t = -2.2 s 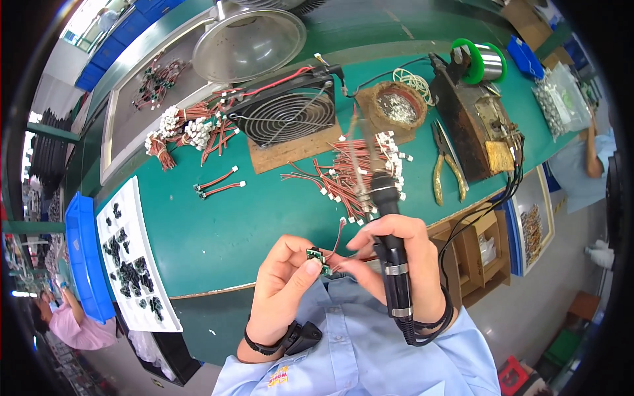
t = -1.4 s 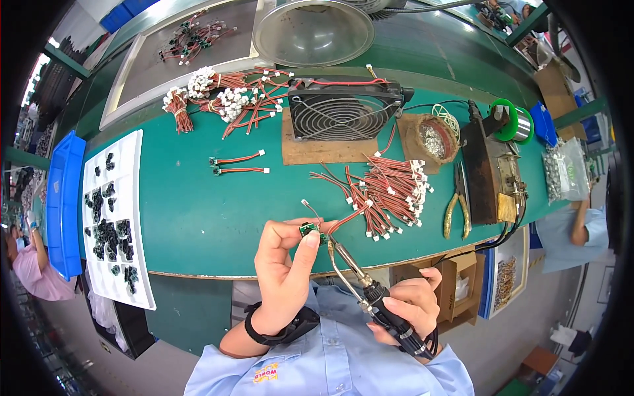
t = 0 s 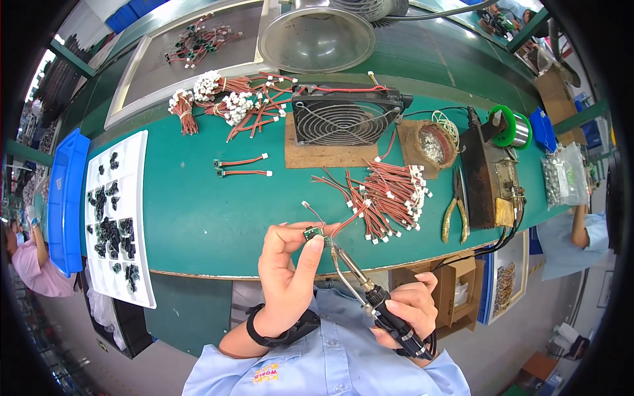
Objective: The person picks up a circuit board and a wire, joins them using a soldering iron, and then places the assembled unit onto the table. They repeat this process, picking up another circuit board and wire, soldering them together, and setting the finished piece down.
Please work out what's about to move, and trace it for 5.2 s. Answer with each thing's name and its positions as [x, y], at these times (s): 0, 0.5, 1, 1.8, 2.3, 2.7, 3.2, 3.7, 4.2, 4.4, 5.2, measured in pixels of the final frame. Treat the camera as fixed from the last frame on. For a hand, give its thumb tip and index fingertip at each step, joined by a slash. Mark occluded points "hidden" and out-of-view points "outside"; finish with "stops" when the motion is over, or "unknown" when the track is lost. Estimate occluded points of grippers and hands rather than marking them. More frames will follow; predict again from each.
black soldering iron: [378, 299] [381, 302] [446, 218] [445, 219] [448, 224] [452, 225] [453, 221] [452, 226] [449, 225] [448, 229] [395, 203]
green circuit board with two red wires: [315, 235] [319, 237] [319, 260] [214, 196] stops
handful of small green circuit boards: hidden hidden hidden hidden hidden hidden hidden hidden hidden [134, 211] [317, 234]
left hand: [317, 242]/[307, 240] [318, 241]/[307, 240] [309, 254]/[312, 256] [211, 198]/[207, 201] [128, 267]/[117, 260] [147, 231]/[127, 218] [140, 219]/[131, 220] [135, 212]/[131, 223] [114, 200]/[113, 213] [147, 188]/[146, 204] [310, 235]/[309, 218]
right hand: [368, 327]/[385, 304] [372, 334]/[390, 305] [436, 222]/[456, 205] [432, 223]/[450, 206] [440, 222]/[456, 206] [444, 220]/[458, 205] [445, 220]/[458, 205] [446, 225]/[459, 210] [442, 224]/[456, 209] [440, 226]/[455, 212] [377, 224]/[383, 209]

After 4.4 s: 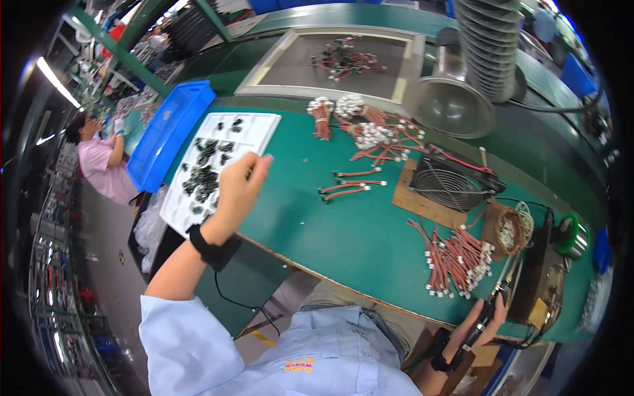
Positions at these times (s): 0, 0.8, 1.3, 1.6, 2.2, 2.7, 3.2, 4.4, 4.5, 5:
black soldering iron: [489, 309] [460, 266] [483, 289] [461, 296] [449, 290] [440, 293] [439, 291] [434, 288] [431, 286] [453, 289]
handful of small green circuit boards: [248, 174] [394, 264] [385, 255] [386, 250] stops
small green circuit board: hidden hidden hidden hidden [389, 306] [383, 308] [383, 309] [382, 317] [379, 318] [387, 311]
red wire with white connector: hidden hidden hidden [420, 299] [404, 315] [404, 318] [405, 317] [392, 321] [390, 321] [413, 311]
left hand: [269, 163]/[261, 175] [386, 262]/[393, 249] [374, 284]/[377, 268] [377, 288]/[382, 272] [387, 304]/[395, 295] [378, 302]/[392, 296] [378, 304]/[391, 297] [377, 312]/[385, 304] [374, 314]/[382, 306] [384, 311]/[386, 299]
right hand: [484, 304]/[501, 296] [439, 278]/[450, 267] [448, 287]/[467, 288] [423, 305]/[450, 301] [402, 318]/[439, 305] [391, 318]/[428, 307] [390, 316]/[426, 307] [392, 323]/[426, 305] [391, 324]/[424, 304] [404, 318]/[439, 299]

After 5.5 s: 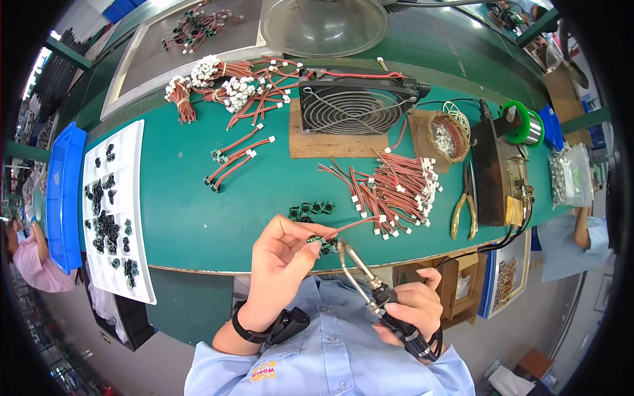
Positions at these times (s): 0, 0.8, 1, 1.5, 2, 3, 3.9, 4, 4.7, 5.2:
black soldering iron: [383, 296] [379, 298] [380, 298] [381, 300] [384, 301] [407, 201] [423, 231] [421, 236] [418, 239] [409, 241]
small green circuit board: [322, 244] [324, 245] [324, 245] [325, 244] [326, 245] [277, 245] [340, 263] [344, 270] [345, 285] [345, 279]
red wire with white connector: [355, 224] [359, 227] [359, 227] [360, 225] [361, 224] [305, 216] [369, 249] [365, 270] [364, 279] [370, 269]
red wire with white connector: hidden hidden hidden hidden hidden hidden [369, 269] [380, 277] [382, 284] [376, 293]
left hand: [315, 244]/[308, 240] [323, 250]/[313, 242] [323, 248]/[316, 242] [325, 248]/[314, 241] [325, 248]/[315, 243] [270, 246]/[263, 244] [337, 272]/[335, 252] [340, 277]/[341, 261] [343, 290]/[342, 275] [341, 279]/[340, 256]
right hand: [370, 330]/[387, 304] [370, 325]/[381, 307] [371, 325]/[381, 307] [370, 328]/[383, 308] [375, 329]/[385, 310] [388, 215]/[396, 204] [374, 271]/[411, 248] [371, 276]/[407, 255] [372, 286]/[407, 263] [365, 292]/[405, 267]

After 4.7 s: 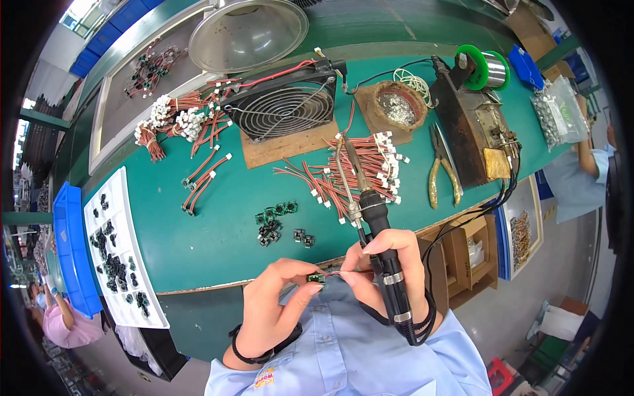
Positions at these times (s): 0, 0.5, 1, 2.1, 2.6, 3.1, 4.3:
black soldering iron: [376, 220] [366, 224] [352, 234] [345, 232] [348, 231] [346, 229] [435, 214]
small green circuit board: [316, 279] [308, 275] [307, 279] [310, 277] [311, 280] [309, 282] [261, 233]
red wire with white connector: [335, 270] [332, 260] [326, 268] [321, 273] [324, 278] [322, 281] [269, 210]
red wire with white connector: [347, 273] [341, 283] [334, 293] [333, 291] [335, 290] [334, 289] [296, 210]
left hand: [316, 285]/[310, 270] [301, 274]/[301, 252] [292, 279]/[301, 259] [296, 282]/[299, 261] [301, 287]/[303, 266] [300, 289]/[301, 273] [265, 234]/[259, 237]
right hand: [341, 276]/[365, 247] [334, 284]/[364, 252] [320, 296]/[347, 268] [321, 294]/[344, 265] [327, 296]/[344, 262] [330, 291]/[338, 257] [409, 244]/[432, 207]

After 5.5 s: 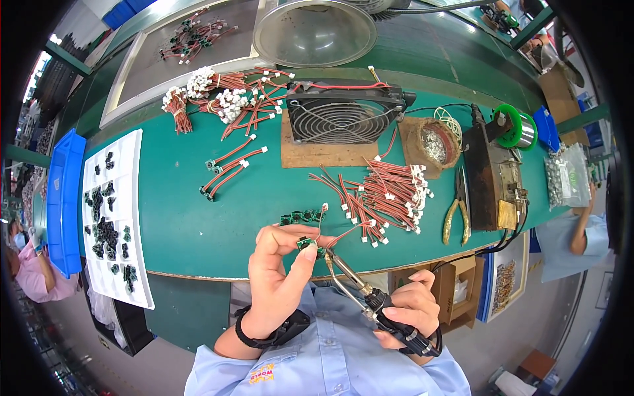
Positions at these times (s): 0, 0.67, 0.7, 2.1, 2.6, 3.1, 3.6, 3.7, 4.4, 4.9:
black soldering iron: [379, 303] [378, 310] [378, 310] [392, 201] [399, 250] [379, 263] [414, 242] [413, 241] [394, 250] [390, 248]
small green circuit board: [311, 247] [311, 247] [311, 247] [207, 214] stops
small green circuit board: [325, 247] [325, 247] [325, 247] [325, 247] [325, 247] [325, 247] [322, 253] [320, 255] [346, 295] [343, 299]
red wire with white connector: [321, 222] [320, 222] [320, 222] [220, 191] stops
red wire with white connector: [347, 232] [349, 232] [349, 232] [228, 195] stops
red wire with white connector: hidden hidden hidden hidden [356, 269] [350, 292] [378, 272] [378, 273] [370, 293] [371, 301]
left hand: [311, 247]/[300, 250] [311, 251]/[301, 249] [311, 251]/[301, 249] [267, 249]/[257, 231] [335, 275]/[338, 267] [338, 295]/[344, 288] [312, 281]/[322, 255] [308, 285]/[320, 260] [333, 295]/[340, 282] [329, 294]/[342, 288]
right hand: [370, 333]/[384, 312] [369, 336]/[381, 320] [369, 336]/[381, 320] [379, 220]/[383, 201] [368, 276]/[381, 265] [361, 296]/[368, 284] [379, 276]/[409, 257] [379, 277]/[408, 255] [360, 292]/[387, 271] [353, 301]/[386, 271]

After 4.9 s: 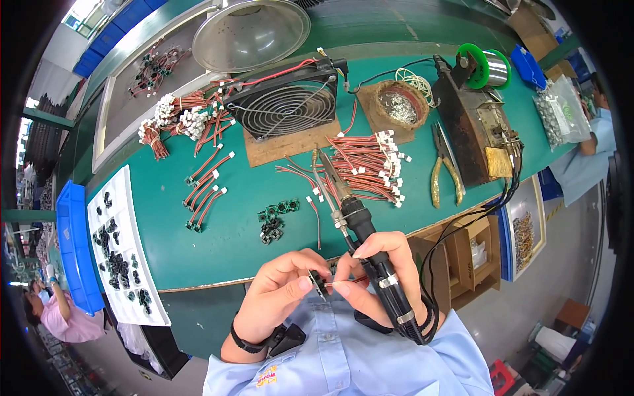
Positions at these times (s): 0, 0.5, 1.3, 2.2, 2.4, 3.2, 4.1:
black soldering iron: [361, 224] [348, 226] [347, 225] [358, 219] [371, 217] [365, 288] [365, 285]
small green circuit board: [319, 284] [312, 279] [316, 279] [314, 284] [311, 281] [278, 239] [281, 238]
red wire with white connector: [351, 282] [331, 283] [333, 283] [340, 276] [333, 275] [306, 211] [307, 212]
left hand: [306, 281]/[321, 273] [298, 277]/[321, 261] [303, 278]/[321, 261] [301, 283]/[306, 275] [301, 278]/[305, 272] [281, 240]/[279, 240] [287, 241]/[286, 240]
right hand: [335, 285]/[358, 248] [322, 282]/[344, 262] [327, 283]/[346, 256] [331, 282]/[347, 252] [337, 279]/[359, 245] [360, 314]/[360, 303] [361, 310]/[359, 298]

